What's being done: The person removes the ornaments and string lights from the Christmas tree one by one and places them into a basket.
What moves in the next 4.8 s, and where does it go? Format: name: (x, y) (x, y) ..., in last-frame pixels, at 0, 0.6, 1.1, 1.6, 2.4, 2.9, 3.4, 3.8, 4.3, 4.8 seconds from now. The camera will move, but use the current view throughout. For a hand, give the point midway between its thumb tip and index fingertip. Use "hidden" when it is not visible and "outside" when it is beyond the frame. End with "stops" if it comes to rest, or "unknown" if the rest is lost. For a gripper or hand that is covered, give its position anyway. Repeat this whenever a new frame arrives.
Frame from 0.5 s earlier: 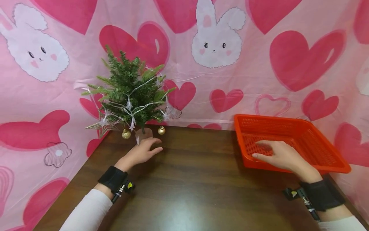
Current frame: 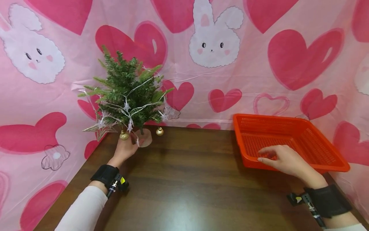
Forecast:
right hand: (260, 159) (262, 163) (260, 160) (251, 159) (235, 148) (227, 143) (220, 141) (216, 141) (205, 136) (178, 131)

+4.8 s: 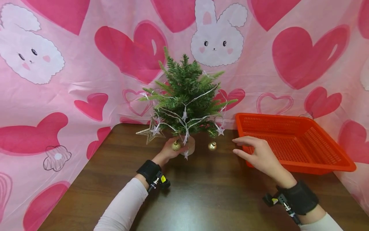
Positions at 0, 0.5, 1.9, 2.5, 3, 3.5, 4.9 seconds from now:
smooth gold ball ornament: (212, 146) (212, 146) (212, 146) (215, 144) (214, 145) (214, 144) (240, 136)
right hand: (235, 148) (215, 146) (212, 145) (217, 142) (216, 142) (216, 141) (243, 134)

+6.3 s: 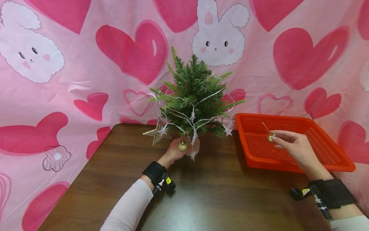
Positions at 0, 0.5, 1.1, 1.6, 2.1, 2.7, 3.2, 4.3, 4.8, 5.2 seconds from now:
smooth gold ball ornament: (271, 138) (269, 143) (264, 150) (266, 155) hidden hidden hidden hidden hidden hidden
right hand: (273, 136) (269, 142) (262, 150) (263, 156) (263, 158) (264, 160) (264, 161) (241, 151) (210, 167) (196, 172)

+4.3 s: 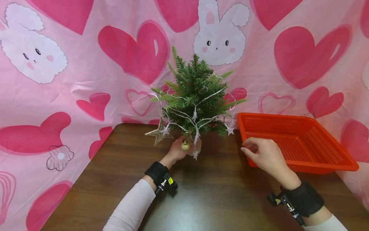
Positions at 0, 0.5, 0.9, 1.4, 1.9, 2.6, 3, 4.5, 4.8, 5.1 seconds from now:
glittery gold ball ornament: (186, 146) (186, 146) (186, 146) (186, 146) (186, 146) (192, 148) (191, 151) (192, 148) (190, 152) (190, 155)
right hand: (244, 150) (212, 167) (198, 172) (189, 172) (190, 160) (194, 146) (192, 146) (195, 139) (192, 144) (191, 148)

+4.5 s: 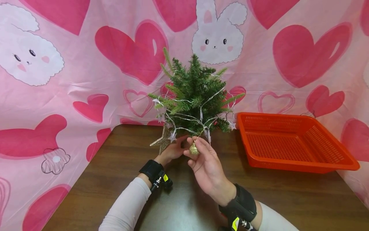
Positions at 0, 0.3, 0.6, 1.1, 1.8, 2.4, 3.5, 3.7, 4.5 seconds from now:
glittery gold ball ornament: (194, 150) (192, 154) (193, 158) (200, 165) (226, 157) (246, 145) (270, 133) (272, 135) (277, 148)
right hand: (196, 140) (192, 145) (192, 149) (199, 156) (226, 150) (247, 137) (272, 125) (273, 128) (271, 145)

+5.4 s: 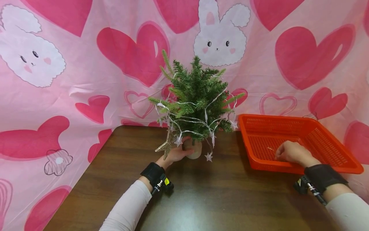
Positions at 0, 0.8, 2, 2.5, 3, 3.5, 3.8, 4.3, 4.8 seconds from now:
gold star ornament: (167, 146) (167, 146) (167, 146) (167, 146) (167, 146) (167, 146) (167, 146) (167, 146) (173, 156)
right hand: (278, 161) (279, 161) (272, 153) (248, 143) (211, 141) (190, 138) (186, 134) (182, 134) (182, 135)

